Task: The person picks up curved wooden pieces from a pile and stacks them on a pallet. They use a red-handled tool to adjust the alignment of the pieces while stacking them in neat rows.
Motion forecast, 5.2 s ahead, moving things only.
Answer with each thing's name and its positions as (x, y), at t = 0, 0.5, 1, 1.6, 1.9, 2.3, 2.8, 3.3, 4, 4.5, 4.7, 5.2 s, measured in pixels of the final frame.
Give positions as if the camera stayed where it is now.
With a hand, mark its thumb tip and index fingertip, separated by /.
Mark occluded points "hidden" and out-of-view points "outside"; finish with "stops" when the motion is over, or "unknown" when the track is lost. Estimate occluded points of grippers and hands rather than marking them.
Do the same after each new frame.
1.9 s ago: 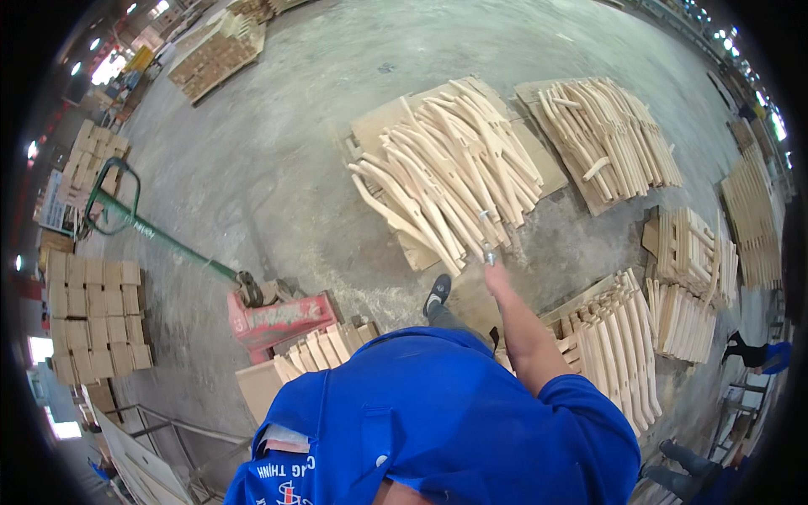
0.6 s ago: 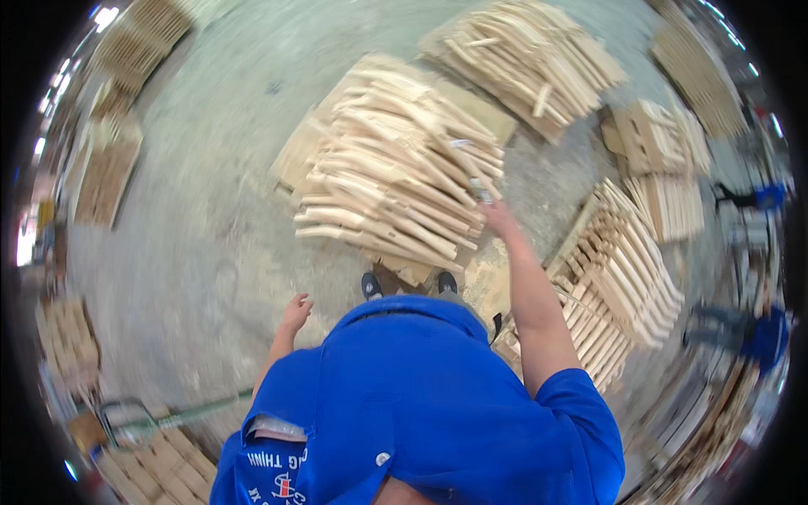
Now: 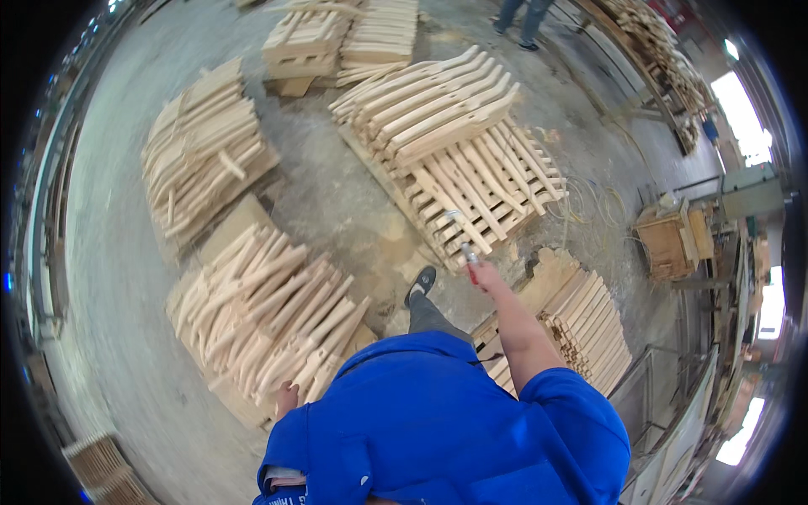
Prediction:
red-handled metal tool: (465, 247) (508, 155) (494, 123) (495, 113) (493, 116) (491, 123) (497, 135) (508, 133) (512, 133) (507, 138) stops
left hand: (300, 381)/(292, 375) (380, 187)/(387, 162) (424, 146)/(441, 129) (428, 140)/(443, 131) (431, 141)/(444, 133) (427, 144)/(443, 133) (422, 143)/(438, 132) stops
right hand: (468, 260)/(470, 271) (498, 185)/(488, 189) (488, 163)/(481, 165) (481, 149)/(474, 153) (486, 153)/(480, 157) (485, 156)/(480, 162) (481, 161)/(476, 166) (490, 159)/(484, 163) (498, 164)/(491, 168) (494, 166)/(488, 171) stops

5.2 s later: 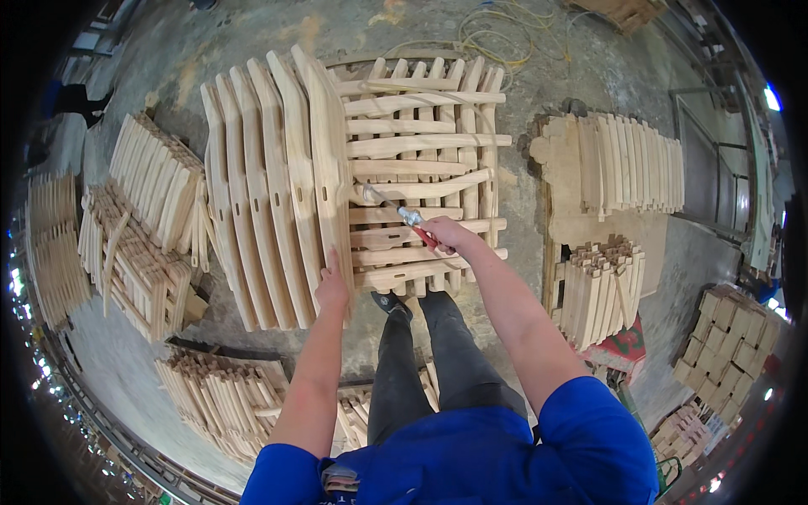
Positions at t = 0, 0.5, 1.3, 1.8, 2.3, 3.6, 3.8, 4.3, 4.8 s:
red-handled metal tool: (408, 215) (445, 191) (414, 192) stops
bunch of curved wooden pieces: (330, 188) (330, 183) (368, 218) (313, 253) (207, 396) (221, 461) (227, 454) (197, 391) (197, 391)
left hand: (338, 282)/(329, 247) (346, 255)/(320, 226) (381, 260)/(361, 231) (366, 365)/(324, 342) (267, 442)/(249, 445) (224, 436)/(238, 446) (238, 424)/(253, 432) (259, 426)/(260, 426) (292, 406)/(280, 393)
right hand: (423, 217)/(424, 232) (437, 198)/(447, 191) (390, 218)/(386, 229) (369, 262)/(369, 253) (222, 390)/(227, 381) (215, 437)/(211, 431) (216, 428)/(212, 425) (238, 364)/(234, 352) (319, 375)/(325, 370)

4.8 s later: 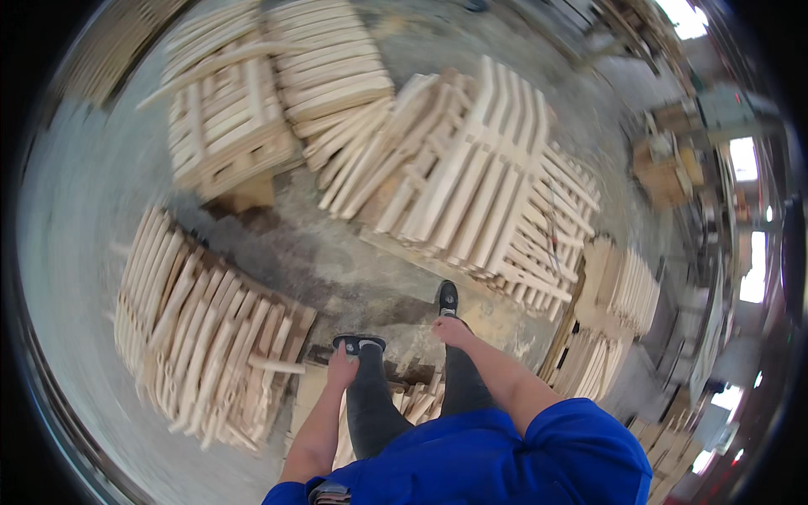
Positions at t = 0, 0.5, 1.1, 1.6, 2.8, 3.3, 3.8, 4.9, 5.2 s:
left hand: (358, 357)/(341, 337) (509, 231)/(509, 197) (498, 232)/(504, 194) stops
right hand: (434, 326)/(434, 325) (541, 255)/(547, 251) (544, 246)/(540, 254) (560, 249)/(554, 262) (555, 240)/(554, 255) (560, 245)/(559, 259) (554, 247)/(553, 260) (543, 239)/(549, 239) (499, 217)/(485, 225)

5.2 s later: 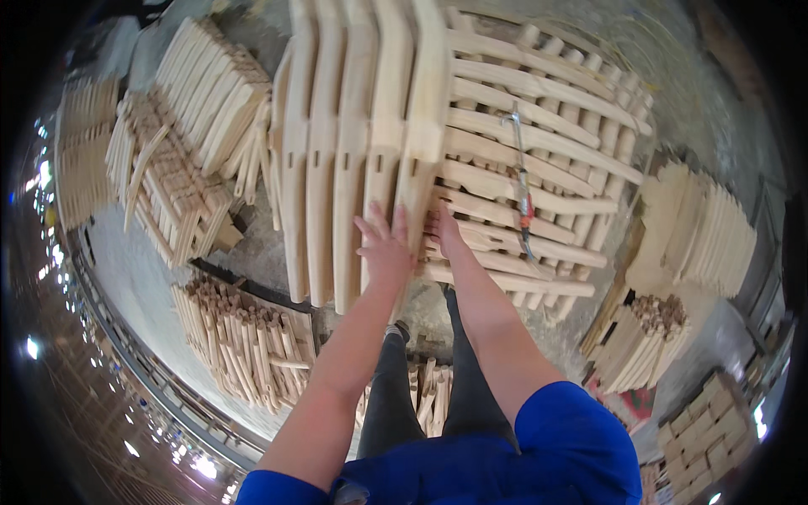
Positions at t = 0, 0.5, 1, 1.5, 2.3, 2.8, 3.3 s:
bunch of curved wooden pieces: (422, 151) (435, 141) (483, 240) (189, 301) (199, 355) (182, 334) (182, 334)
left hand: (420, 254)/(405, 201) (435, 256)/(428, 215) (480, 349)/(469, 299) (254, 405)/(228, 378) (193, 342)/(201, 349) (273, 329)/(272, 316) (299, 318)/(293, 302)
right hand: (450, 196)/(439, 206) (465, 192)/(436, 199) (510, 284)/(485, 266) (275, 327)/(281, 317) (189, 345)/(183, 340) (260, 318)/(256, 311) (368, 324)/(368, 312)

